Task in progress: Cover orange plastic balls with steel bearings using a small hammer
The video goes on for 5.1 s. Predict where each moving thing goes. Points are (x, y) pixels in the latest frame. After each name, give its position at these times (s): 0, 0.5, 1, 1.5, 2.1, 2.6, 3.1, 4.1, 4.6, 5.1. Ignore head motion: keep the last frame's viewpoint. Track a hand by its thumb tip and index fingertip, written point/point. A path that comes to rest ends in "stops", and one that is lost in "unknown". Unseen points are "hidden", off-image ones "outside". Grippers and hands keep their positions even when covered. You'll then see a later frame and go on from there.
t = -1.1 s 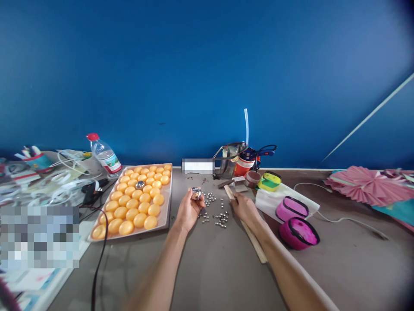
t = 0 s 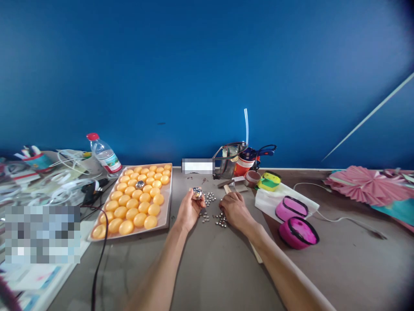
steel-studded ball: (197, 193) (199, 193) (203, 194) (209, 198) (209, 199) (210, 200) (210, 201) (202, 193) stops
left hand: (194, 188)/(201, 190) (195, 188)/(202, 190) (199, 191)/(204, 190) (207, 197)/(210, 193) (209, 198)/(211, 195) (211, 200)/(212, 195) (212, 201)/(213, 196) (200, 192)/(201, 190) stops
right hand: (222, 206)/(222, 210) (225, 204)/(221, 205) (219, 199)/(217, 199) (216, 202)/(215, 203) stops

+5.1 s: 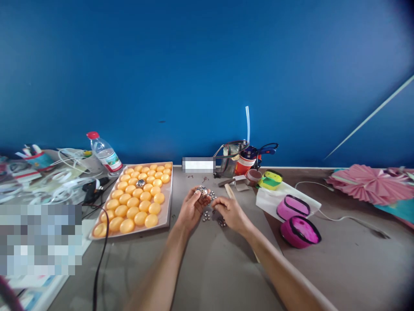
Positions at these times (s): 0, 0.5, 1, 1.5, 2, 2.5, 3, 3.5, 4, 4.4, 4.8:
small wooden-handled hammer: (242, 215) (242, 215) (242, 215) (242, 215) (242, 215) (242, 215) (241, 214) (232, 212) (232, 214) (228, 216) (226, 215)
steel-studded ball: (203, 192) (209, 196) (210, 197) (210, 197) (212, 198) (203, 192) (198, 189) (197, 189) (196, 190) (193, 190) (191, 188)
left hand: (201, 192)/(202, 188) (208, 196)/(209, 191) (211, 197)/(211, 194) (212, 198)/(211, 195) (214, 200)/(212, 195) (201, 192)/(202, 186) (194, 189)/(196, 181) (193, 188)/(196, 182) (190, 187)/(194, 181) (188, 186)/(191, 181) (186, 186)/(193, 187)
right hand: (218, 206)/(211, 208) (217, 200)/(216, 200) (218, 200)/(216, 200) (218, 201)/(216, 203) (218, 201)/(220, 203) (230, 194)/(229, 192) (232, 198)/(230, 192) (221, 199)/(217, 202) (220, 200)/(220, 208) (216, 204)/(220, 213) (216, 205)/(220, 213)

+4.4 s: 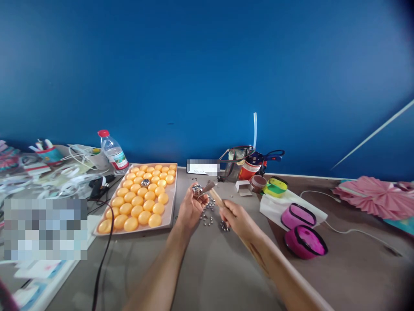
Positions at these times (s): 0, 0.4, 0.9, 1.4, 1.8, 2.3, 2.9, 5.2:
small wooden-handled hammer: (233, 220) (231, 220) (234, 220) (241, 220) (242, 220) (237, 222) (240, 220) (248, 230)
steel-studded ball: (198, 192) (196, 190) (197, 189) (195, 190) (198, 192) (203, 193) (197, 191) (309, 235)
left hand: (193, 188)/(196, 183) (191, 188)/(197, 189) (191, 187)/(198, 189) (191, 188)/(194, 184) (195, 190)/(197, 184) (201, 192)/(200, 187) (193, 188)/(196, 185) (243, 200)/(241, 191)
right hand: (221, 207)/(225, 217) (221, 208)/(224, 217) (221, 207)/(223, 215) (232, 197)/(228, 197) (233, 197)/(228, 197) (225, 201)/(219, 201) (232, 197)/(225, 196) (230, 200)/(222, 199)

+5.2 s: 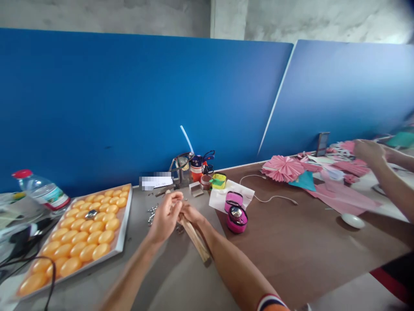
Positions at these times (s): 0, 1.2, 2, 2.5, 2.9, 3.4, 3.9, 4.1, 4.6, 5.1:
small wooden-handled hammer: (190, 228) (187, 222) (197, 215) (198, 216) (201, 215) stops
orange plastic ball: hidden (116, 213) (145, 220) (144, 219) (144, 219) (153, 208) (156, 209) stops
left hand: (182, 203)/(182, 195) (119, 215)/(119, 206) (143, 221)/(147, 216) (140, 219)/(146, 215) (141, 219)/(147, 217) (151, 208)/(153, 206) (154, 209)/(156, 204) (160, 210)/(160, 205) (153, 209)/(157, 205) (154, 208)/(161, 205)
right hand: (174, 206)/(171, 207) (178, 207)/(175, 204) (188, 204)/(187, 204) (189, 206)/(187, 204) (194, 203)/(191, 203) (195, 203)/(192, 199) (181, 207)/(178, 199) (179, 214)/(180, 202) (173, 217)/(168, 210) (168, 216)/(169, 203)

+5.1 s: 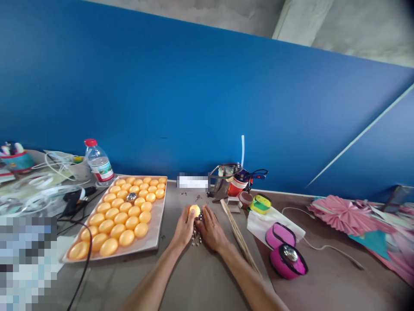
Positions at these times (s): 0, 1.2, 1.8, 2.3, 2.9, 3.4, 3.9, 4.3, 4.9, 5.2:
left hand: (192, 210)/(196, 209) (191, 210)/(196, 211) (189, 206)/(192, 208) (192, 209)/(190, 201) (191, 209)/(189, 199) (190, 207)/(196, 202) (193, 210)/(199, 208) (195, 213)/(200, 215) stops
right hand: (200, 222)/(201, 208) (204, 238)/(206, 220) (205, 227)/(201, 224) (211, 215)/(207, 219) (211, 213)/(209, 213) (209, 217)/(209, 218) stops

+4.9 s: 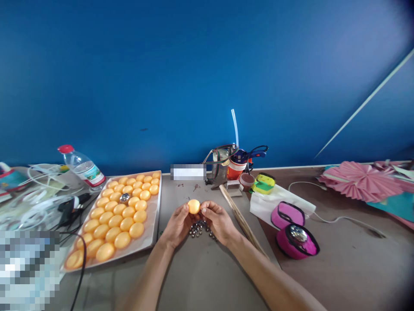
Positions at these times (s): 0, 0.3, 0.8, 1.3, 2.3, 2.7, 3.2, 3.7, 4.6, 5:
orange plastic ball: (193, 206) (193, 206) (194, 206) (193, 208) (195, 210) (194, 210) (196, 210) (190, 204) (184, 204) (183, 204)
left hand: (188, 205)/(196, 208) (188, 204)/(197, 208) (188, 204)/(197, 208) (189, 205)/(199, 209) (191, 210)/(198, 213) (191, 210)/(199, 212) (193, 212)/(198, 213) (185, 203)/(194, 199) (175, 199)/(191, 196) (182, 204)/(190, 193)

